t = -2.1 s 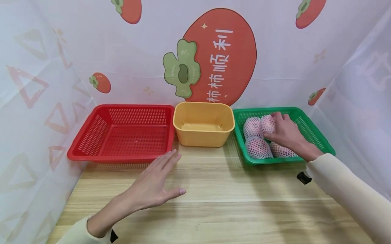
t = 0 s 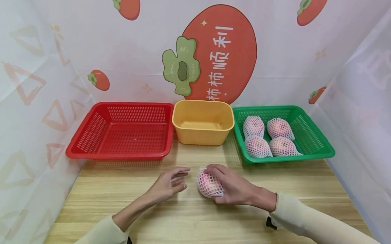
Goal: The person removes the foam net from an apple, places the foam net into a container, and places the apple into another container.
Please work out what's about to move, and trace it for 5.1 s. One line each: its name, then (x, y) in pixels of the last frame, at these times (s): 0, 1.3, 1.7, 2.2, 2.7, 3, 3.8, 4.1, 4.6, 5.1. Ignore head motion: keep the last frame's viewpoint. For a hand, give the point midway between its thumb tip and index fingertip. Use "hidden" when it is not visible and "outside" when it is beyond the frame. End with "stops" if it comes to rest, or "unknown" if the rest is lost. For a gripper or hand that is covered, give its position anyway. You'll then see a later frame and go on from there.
red apple: (210, 184) (207, 190) (206, 189) (204, 189) (202, 187) (201, 187) (195, 183) (193, 181) (182, 175) (171, 162)
white foam net: (209, 184) (205, 190) (205, 189) (205, 190) (204, 188) (205, 187) (205, 184) (207, 180) (215, 160) (219, 135)
left hand: (185, 179) (194, 185) (195, 187) (196, 188) (194, 187) (194, 186) (191, 184) (190, 182) (178, 174) (167, 161)
right hand: (206, 186) (201, 194) (200, 193) (197, 193) (198, 192) (199, 191) (204, 183) (209, 176) (218, 159) (223, 134)

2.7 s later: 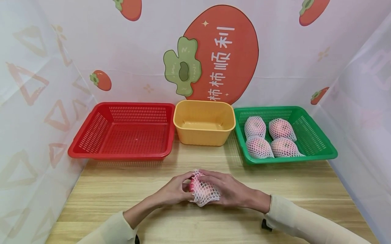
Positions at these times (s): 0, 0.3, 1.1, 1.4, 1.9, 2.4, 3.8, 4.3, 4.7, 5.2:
red apple: (203, 188) (201, 187) (196, 183) (193, 181) (183, 176) (171, 162) (139, 110) (146, 110) (150, 112) (157, 116)
white foam net: (205, 188) (206, 188) (206, 184) (207, 181) (216, 160) (220, 136) (211, 116) (214, 125) stops
left hand: (195, 187) (195, 186) (192, 184) (191, 182) (179, 175) (168, 161) (134, 105) (143, 105) (148, 107) (156, 112)
right hand: (199, 192) (200, 191) (205, 183) (210, 177) (219, 159) (224, 135) (212, 113) (213, 115) (230, 117) (253, 137)

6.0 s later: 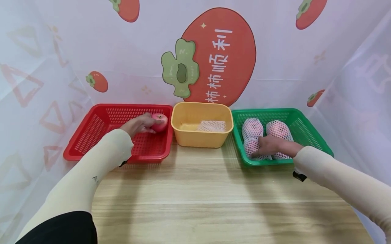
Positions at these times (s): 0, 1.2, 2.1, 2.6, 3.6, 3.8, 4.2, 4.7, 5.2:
red apple: (254, 147) (252, 148) (259, 140) (262, 134) (239, 149) (235, 155) (228, 166) (220, 177) (218, 182)
white foam net: (254, 148) (252, 148) (259, 140) (261, 134) (237, 149) (233, 155) (226, 166) (219, 177) (216, 182)
left hand: (156, 121) (157, 126) (147, 112) (146, 110) (169, 133) (174, 141) (180, 156) (184, 172) (188, 178)
right hand: (253, 154) (251, 147) (256, 138) (257, 134) (236, 149) (231, 156) (223, 167) (216, 178) (214, 182)

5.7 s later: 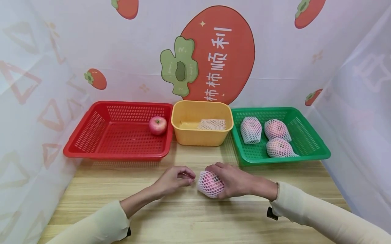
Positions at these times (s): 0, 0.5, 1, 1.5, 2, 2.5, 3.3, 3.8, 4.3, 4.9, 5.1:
red apple: (211, 184) (208, 186) (207, 186) (206, 185) (203, 183) (200, 180) (195, 179) (191, 178) (188, 178) (178, 167) (172, 160)
white foam net: (210, 184) (206, 186) (205, 187) (205, 185) (205, 185) (205, 182) (204, 181) (209, 178) (216, 168) (217, 143) (217, 133)
left hand: (191, 181) (194, 184) (197, 186) (198, 185) (197, 184) (197, 182) (193, 181) (192, 179) (188, 177) (177, 166) (171, 158)
right hand: (209, 185) (205, 187) (203, 187) (202, 184) (200, 183) (204, 181) (210, 177) (215, 173) (221, 163) (224, 142) (224, 132)

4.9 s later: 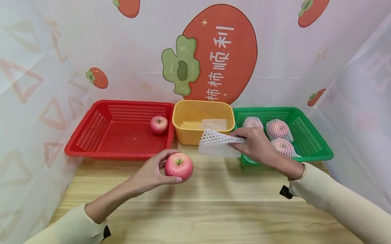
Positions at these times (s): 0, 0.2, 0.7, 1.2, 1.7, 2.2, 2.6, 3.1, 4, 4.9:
red apple: (179, 167) (173, 160) (158, 134) (146, 113) (135, 102) (134, 106) (132, 109) (134, 112) (141, 121) (141, 124)
white foam net: (219, 143) (219, 133) (215, 116) (211, 118) (212, 125) stops
left hand: (178, 166) (172, 158) (156, 131) (145, 109) (133, 96) (135, 101) (135, 104) (135, 109) (134, 117) (134, 118)
right hand: (225, 142) (226, 133) (221, 114) (215, 116) (216, 118) (237, 113) (262, 121) (279, 137) (276, 152) (276, 148)

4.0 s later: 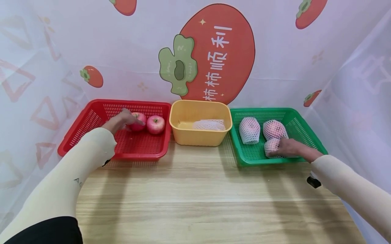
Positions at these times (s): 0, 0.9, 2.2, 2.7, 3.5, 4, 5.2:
apple in white foam net: (274, 148) (275, 146) (282, 135) (272, 136) (238, 156) (227, 173) (209, 181)
left hand: (130, 117) (130, 118) (131, 108) (142, 113) (166, 138) (176, 157) (192, 176)
right hand: (272, 152) (273, 149) (279, 133) (263, 134) (233, 153) (221, 170) (206, 180)

